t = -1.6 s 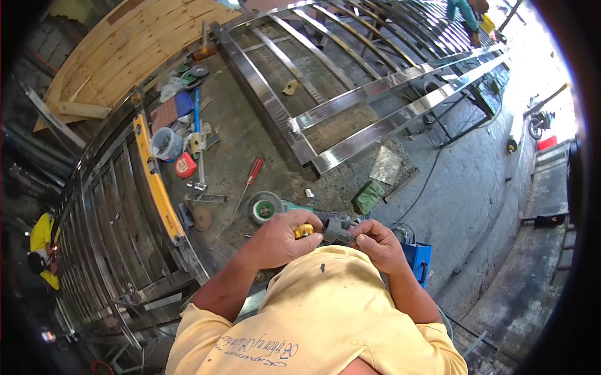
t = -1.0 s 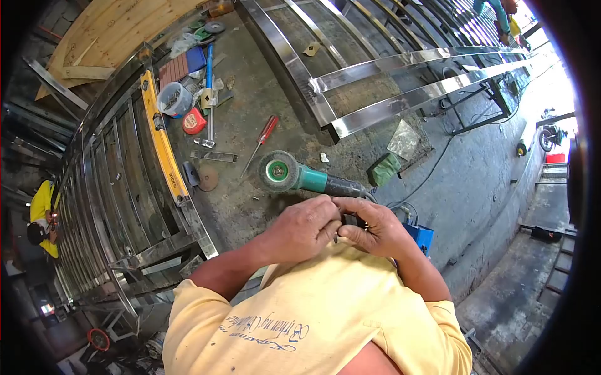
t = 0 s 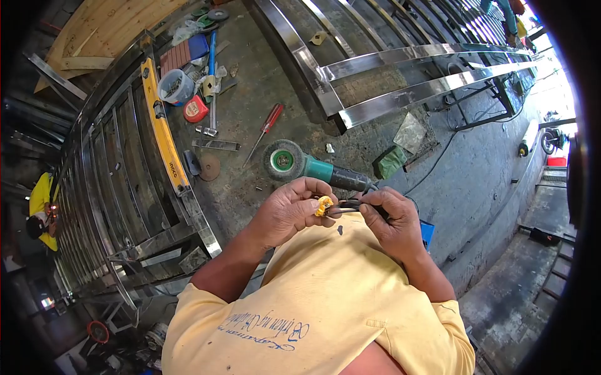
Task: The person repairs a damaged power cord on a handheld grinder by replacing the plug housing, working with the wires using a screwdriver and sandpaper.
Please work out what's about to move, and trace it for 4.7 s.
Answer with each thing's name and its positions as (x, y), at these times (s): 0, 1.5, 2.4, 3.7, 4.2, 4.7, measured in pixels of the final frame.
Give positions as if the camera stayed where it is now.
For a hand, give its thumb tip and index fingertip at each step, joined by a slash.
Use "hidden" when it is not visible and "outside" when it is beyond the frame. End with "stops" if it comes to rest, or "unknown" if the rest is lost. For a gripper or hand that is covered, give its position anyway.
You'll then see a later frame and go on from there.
yellow plug insert: (323, 205) (327, 205) (328, 206) (325, 207) (335, 187) (343, 181)
black plug housing: (379, 212) (376, 228) (374, 228) hidden (353, 235) hidden
black power cord: (347, 206) (349, 217) (348, 217) (343, 225) (345, 212) (354, 216)
left hand: (317, 201)/(330, 191) (322, 212)/(331, 195) (323, 210)/(332, 194) (318, 220)/(330, 189) (313, 175)/(345, 174) (322, 165)/(354, 178)
right hand: (362, 210)/(365, 204) (361, 220)/(371, 222) (362, 219)/(373, 223) (351, 235)/(353, 226) (354, 214)/(351, 206) (357, 210)/(365, 202)

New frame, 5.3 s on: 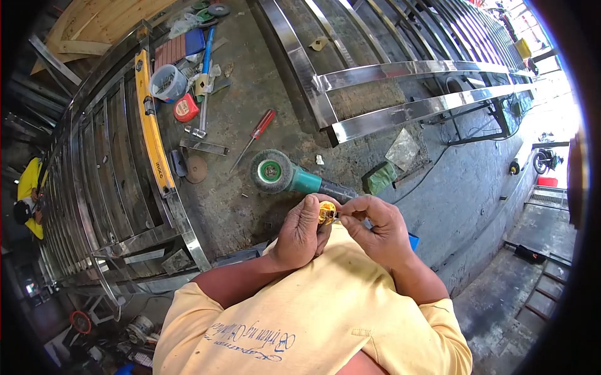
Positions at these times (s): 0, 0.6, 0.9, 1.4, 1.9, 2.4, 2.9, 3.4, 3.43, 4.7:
yellow plug insert: (326, 213) (297, 217) (268, 226) (243, 213) (251, 217) (248, 222) (250, 219) (254, 223) (254, 224) (273, 211)
red-handled screwdriver: (255, 136) (255, 136) (250, 139) (261, 135) (327, 230) (324, 235) (327, 230) (331, 227) (331, 228) (337, 212)
black power cord: (340, 216) (310, 227) (279, 242) (257, 231) (266, 242) (264, 248) (267, 247) hidden hidden hidden
left hand: (310, 193)/(339, 209) (278, 202)/(312, 215) (245, 214)/(283, 221) (223, 200)/(259, 210) (232, 202)/(268, 214) (226, 206)/(264, 218) (228, 203)/(267, 216) (231, 208)/(270, 222) (232, 208)/(270, 222) (259, 203)/(286, 216)
right hand: (342, 221)/(347, 213) (333, 171)/(334, 166) (266, 128)/(258, 121) (297, 145)/(288, 126) (362, 244)/(360, 224) (358, 248)/(358, 227) (361, 238)/(364, 217) (376, 221)/(366, 216) (375, 221)/(366, 216) (376, 199)/(364, 206)

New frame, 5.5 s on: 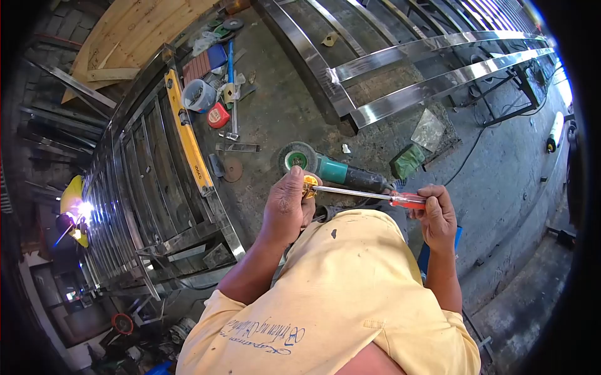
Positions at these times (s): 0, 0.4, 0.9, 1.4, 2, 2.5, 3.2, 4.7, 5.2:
yellow plug insert: (309, 186) (304, 185) (294, 179) (283, 168) (293, 181) (300, 182) (299, 188) (305, 193) (306, 190)
red-handled screwdriver: (383, 197) (380, 159) (351, 141) stops
black plug housing: (321, 214) (321, 214) (321, 214) (331, 206) (341, 202) hidden hidden hidden hidden
black power cord: hidden hidden hidden (302, 189) (315, 191) (313, 198) (315, 199) (316, 211) (320, 211)
left hand: (293, 168)/(319, 185) (285, 166)/(315, 183) (273, 164)/(305, 175) (260, 156)/(292, 160) (273, 173)/(300, 167) (284, 173)/(302, 169) (284, 180)/(300, 174) (294, 188)/(307, 183) (293, 184)/(311, 180)
right hand: (433, 199)/(421, 194) (415, 168)/(409, 165) (341, 192)/(340, 183) (327, 189)/(324, 188) (324, 201)/(328, 195) (320, 198)/(327, 196) (323, 199)/(331, 198) (317, 202)/(327, 200) (319, 198)/(324, 193)

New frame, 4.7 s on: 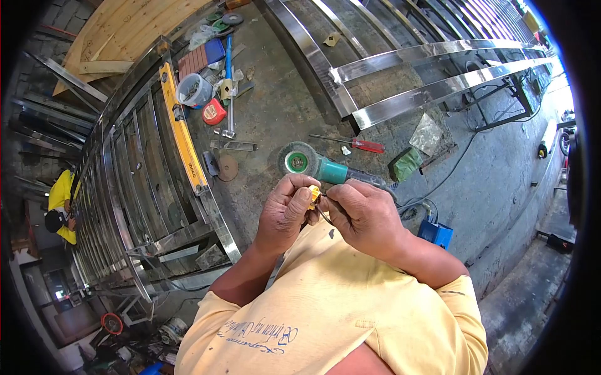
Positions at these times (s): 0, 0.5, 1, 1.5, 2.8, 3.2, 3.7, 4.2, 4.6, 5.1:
yellow plug insert: (314, 196) (315, 192) (317, 186) (306, 182) (333, 226) (337, 223) (333, 222) (331, 202) (322, 196) (308, 188)
black power cord: (326, 214) (329, 214) (330, 196) (328, 204) hidden hidden hidden (351, 217) (339, 216) (326, 214)
left hand: (303, 190)/(315, 185) (302, 186)/(319, 182) (325, 196)/(327, 171) (316, 189)/(316, 171) (361, 215)/(357, 223) (365, 220)/(355, 216) (361, 213)/(355, 211) (320, 183)/(340, 186) (319, 199)/(332, 184) (302, 189)/(309, 175)
right hand: (328, 206)/(338, 204) (330, 201)/(334, 196) (334, 196)/(338, 194) (335, 197)/(337, 197) (367, 223)/(364, 216) (376, 219)/(374, 208) (371, 221)/(368, 213) (360, 224)/(366, 218) (352, 216)/(357, 211) (339, 217)/(343, 211)

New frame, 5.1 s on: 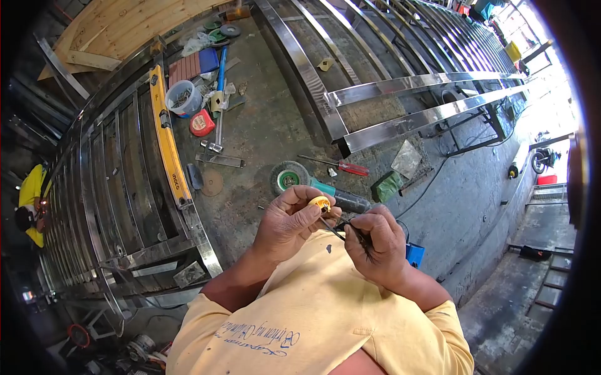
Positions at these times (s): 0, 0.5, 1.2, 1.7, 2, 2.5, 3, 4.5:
yellow plug insert: (320, 204) (318, 214) (319, 218) (320, 221) (322, 222) (325, 221) (327, 208) (319, 223)
black power cord: (337, 229) (338, 229) (339, 233) (339, 234) (339, 236) (337, 236) (333, 223) (325, 233)
left hand: (315, 206)/(320, 193) (311, 219)/(306, 210) (312, 225)/(306, 216) (319, 236)/(310, 222) (323, 237)/(313, 224) (325, 237)/(319, 223) (325, 223)/(320, 203) (321, 238)/(319, 213)
right hand: (348, 232)/(355, 225) (341, 234)/(351, 228) (341, 238)/(350, 234) (343, 239)/(352, 234) (342, 239)/(352, 235) (339, 233)/(350, 233) (338, 222)/(348, 223) (330, 226)/(326, 216)

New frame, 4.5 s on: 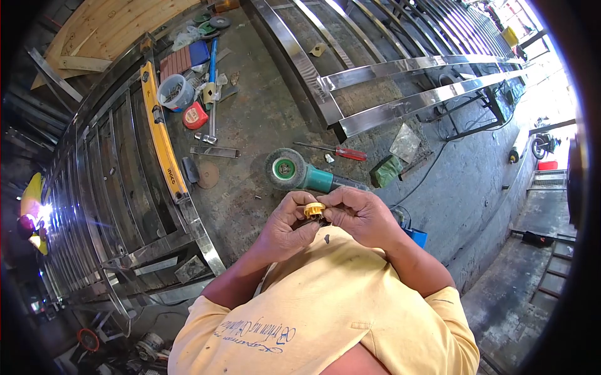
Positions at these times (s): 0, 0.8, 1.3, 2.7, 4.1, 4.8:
yellow plug insert: (315, 210) (314, 205) (307, 201) (285, 185) (285, 194) (282, 195)
red-handled screwdriver: (333, 150) (333, 150) (332, 149) (356, 201) (353, 205) (351, 208)
black power cord: (322, 220) (319, 216) hidden (292, 218) (287, 224) (287, 223)
left hand: (318, 226)/(315, 200) (319, 218)/(325, 193) (308, 211)/(313, 197) (290, 194)/(290, 180) (290, 203)/(292, 190) (288, 203)/(291, 192)
right hand: (326, 213)/(322, 203) (328, 209)/(327, 199) (345, 164)/(347, 153) (406, 217)/(399, 201) (406, 213)/(402, 202) (401, 208)/(394, 211)

